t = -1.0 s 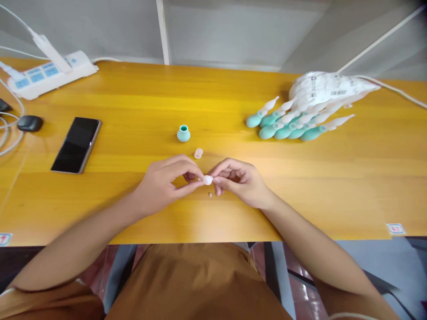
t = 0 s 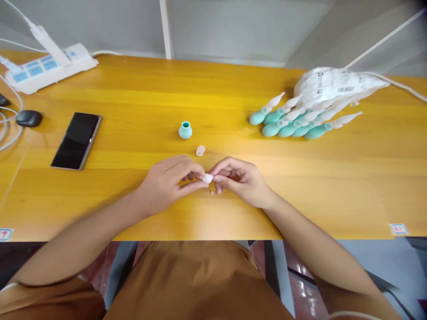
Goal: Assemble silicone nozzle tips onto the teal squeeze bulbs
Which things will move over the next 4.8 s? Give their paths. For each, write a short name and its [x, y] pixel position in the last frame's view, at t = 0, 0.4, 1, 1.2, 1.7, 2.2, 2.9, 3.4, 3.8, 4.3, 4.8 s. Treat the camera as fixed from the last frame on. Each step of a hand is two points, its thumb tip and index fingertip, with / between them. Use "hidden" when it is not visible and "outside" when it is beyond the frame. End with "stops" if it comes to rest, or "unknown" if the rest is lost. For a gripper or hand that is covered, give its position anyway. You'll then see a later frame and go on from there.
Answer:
white silicone nozzle tip: [208, 179] [211, 177] [214, 169] [215, 169] [217, 163] stops
clear plastic connector tube: [200, 150] [200, 150] [200, 150] [200, 150] [200, 150] [200, 150] [200, 154] [210, 175] [209, 177] [205, 167] [207, 168]
tiny translucent valve: [211, 192] [211, 192] [211, 192] [211, 192] [211, 192] [211, 192] [211, 192] [211, 192] [211, 192] [211, 194] [214, 177]
left hand: [209, 184]/[203, 179] [207, 183]/[209, 179] [202, 181]/[217, 171] [202, 181]/[216, 172] [199, 176]/[211, 166] [196, 177]/[213, 170] [198, 165]/[202, 165] [210, 180]/[203, 175] [212, 187]/[208, 170] [206, 169]/[210, 161] [208, 170]/[208, 164]
right hand: [214, 180]/[213, 177] [216, 177]/[216, 174] [220, 171]/[218, 168] [220, 171]/[219, 168] [223, 165]/[221, 164] [225, 164]/[223, 163] [222, 165]/[220, 164] [218, 177]/[210, 167] [217, 185]/[213, 173] [214, 196]/[211, 200] [218, 182]/[211, 180]

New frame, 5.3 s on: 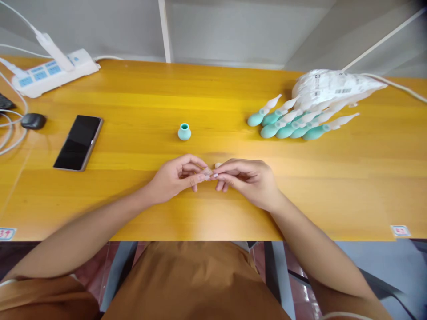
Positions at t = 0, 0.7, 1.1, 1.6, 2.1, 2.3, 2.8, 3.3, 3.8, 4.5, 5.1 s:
clear plastic connector tube: [207, 172] [207, 173] [207, 173] [206, 175] [205, 176] [206, 179] [207, 182] [208, 181] [204, 184] [202, 180] [202, 174]
left hand: [208, 177]/[205, 172] [209, 180]/[204, 173] [208, 177]/[203, 172] [210, 180]/[204, 173] [211, 185]/[203, 175] [211, 186]/[203, 176] [214, 185]/[206, 178] [212, 188]/[211, 184] [212, 192]/[207, 188] [208, 186]/[204, 183] [209, 183]/[202, 173]
right hand: [217, 179]/[212, 176] [216, 183]/[214, 181] [214, 183]/[210, 182] [210, 182]/[212, 179] [210, 183]/[212, 181] [209, 184]/[211, 181] [215, 183]/[207, 176] [210, 186]/[208, 179] [209, 193]/[209, 185] [268, 145]/[259, 148] [220, 168]/[217, 167]

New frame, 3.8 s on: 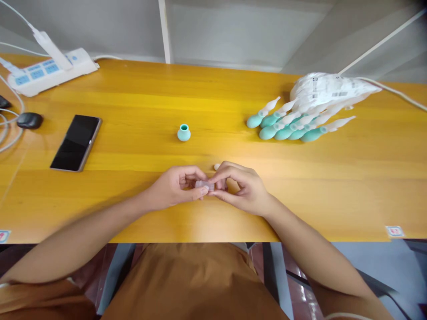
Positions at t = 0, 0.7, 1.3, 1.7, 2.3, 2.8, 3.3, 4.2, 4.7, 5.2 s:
white silicone nozzle tip: [217, 166] [217, 166] [217, 168] [221, 166] [216, 177] [216, 180] [218, 183] [216, 182] [213, 175] [214, 178]
clear plastic connector tube: [204, 186] [202, 182] [202, 176] [199, 175] [201, 179] [203, 180] [204, 183] [202, 183] stops
left hand: [212, 194]/[206, 189] [208, 187]/[203, 185] [208, 184]/[202, 174] [203, 179]/[193, 177] [208, 183]/[197, 182] [211, 184]/[202, 184] [214, 188]/[203, 185] [208, 191]/[202, 188] [204, 184]/[199, 181] [205, 188]/[202, 181]
right hand: [209, 194]/[209, 186] [267, 147]/[259, 149] [220, 169]/[216, 168] [225, 168]/[224, 165] [222, 177]/[221, 178] [220, 182]/[215, 178] [218, 187]/[213, 181] [214, 190]/[217, 185] [208, 182]/[209, 172] [211, 185]/[213, 180]

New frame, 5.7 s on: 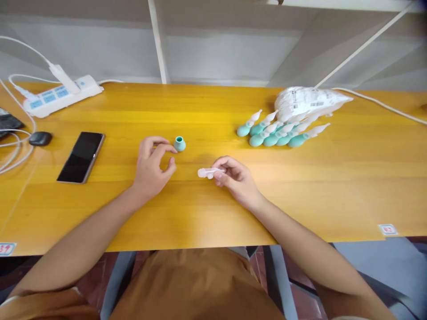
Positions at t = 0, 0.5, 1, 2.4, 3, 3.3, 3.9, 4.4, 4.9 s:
teal squeeze bulb: [179, 144] [178, 154] [192, 176] [192, 170] [194, 173] [195, 174] [197, 175] [200, 178] [196, 178]
left hand: [171, 157]/[176, 153] [180, 162]/[186, 153] [185, 186]/[193, 170] [190, 176]/[196, 163] [187, 183]/[200, 168] [190, 184]/[202, 168] [191, 183]/[205, 169] [194, 189]/[208, 172] [200, 191]/[199, 174]
right hand: [213, 173]/[212, 171] [221, 163]/[217, 164] [220, 168]/[216, 163] [218, 172]/[216, 165] [217, 173]/[216, 166] [219, 171]/[217, 164] [219, 169]/[216, 167] [219, 170]/[216, 167] [216, 174]/[215, 167]

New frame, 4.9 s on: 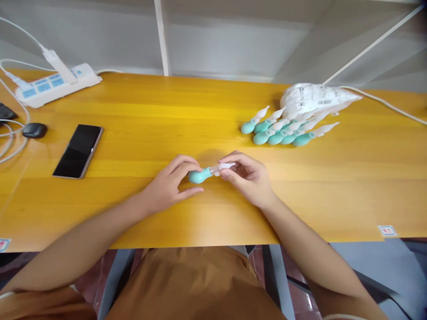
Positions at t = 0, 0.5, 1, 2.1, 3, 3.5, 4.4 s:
teal squeeze bulb: [199, 176] [212, 173] [249, 133] [252, 136] [252, 136] [252, 136] [231, 166]
white silicone nozzle tip: [226, 166] [216, 162] [264, 121] [263, 127] [263, 127] [263, 127] [253, 148]
clear plastic connector tube: [214, 171] [214, 169] [256, 128] [258, 131] [258, 131] [258, 131] [243, 157]
left hand: [202, 188]/[202, 171] [210, 174]/[209, 170] [245, 137]/[248, 131] [199, 155]/[210, 153] [203, 161]/[209, 165] [203, 162]/[212, 165] [219, 170]/[221, 159]
right hand: [220, 171]/[219, 164] [252, 165]/[239, 178] [224, 190]/[226, 200] [230, 174]/[226, 180] [297, 126]/[288, 117] [265, 137]/[267, 121] [244, 150]/[252, 148]

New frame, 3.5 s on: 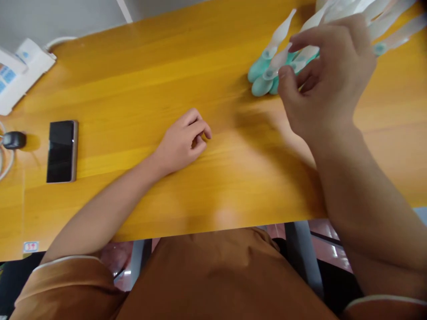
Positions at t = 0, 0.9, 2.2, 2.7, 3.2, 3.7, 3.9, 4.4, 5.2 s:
teal squeeze bulb: [262, 84] [229, 138] [195, 141] [194, 142] [194, 139] [198, 146] [198, 146] [197, 141] [203, 148]
white silicone nozzle tip: [280, 59] [261, 100] [223, 128] [212, 134] [212, 134] [212, 134] [212, 134] [212, 134] [221, 146]
clear plastic connector tube: [271, 72] [245, 121] [203, 133] [202, 134] [201, 131] [207, 142] [207, 141] [206, 134] [210, 144]
left hand: [198, 138]/[209, 139] [217, 146]/[218, 129] [207, 139]/[206, 135] [213, 139]/[210, 135] [217, 141]/[206, 138] [219, 152]/[212, 147] [220, 152]/[211, 147] [213, 138]/[214, 134] [220, 150]/[214, 146]
right hand: [282, 79]/[284, 48] [244, 109]/[261, 102] [220, 132]/[214, 130] [216, 138]/[209, 128] [220, 141]/[211, 141] [222, 146]/[221, 148] [220, 147]/[221, 150] [226, 144]/[222, 150] [221, 151]/[217, 152]

